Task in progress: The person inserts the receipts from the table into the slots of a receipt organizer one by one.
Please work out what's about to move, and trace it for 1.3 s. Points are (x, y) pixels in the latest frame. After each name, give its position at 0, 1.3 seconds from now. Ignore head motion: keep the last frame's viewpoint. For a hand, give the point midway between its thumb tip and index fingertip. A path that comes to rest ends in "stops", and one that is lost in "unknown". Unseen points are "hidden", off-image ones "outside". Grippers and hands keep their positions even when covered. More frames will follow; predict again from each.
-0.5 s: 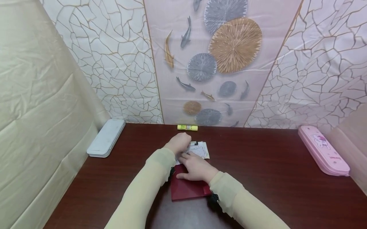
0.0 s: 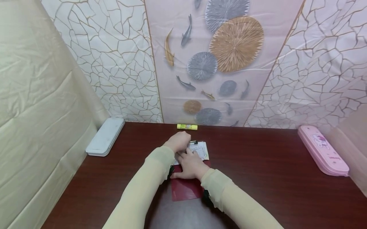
right hand: (175, 162) (183, 162)

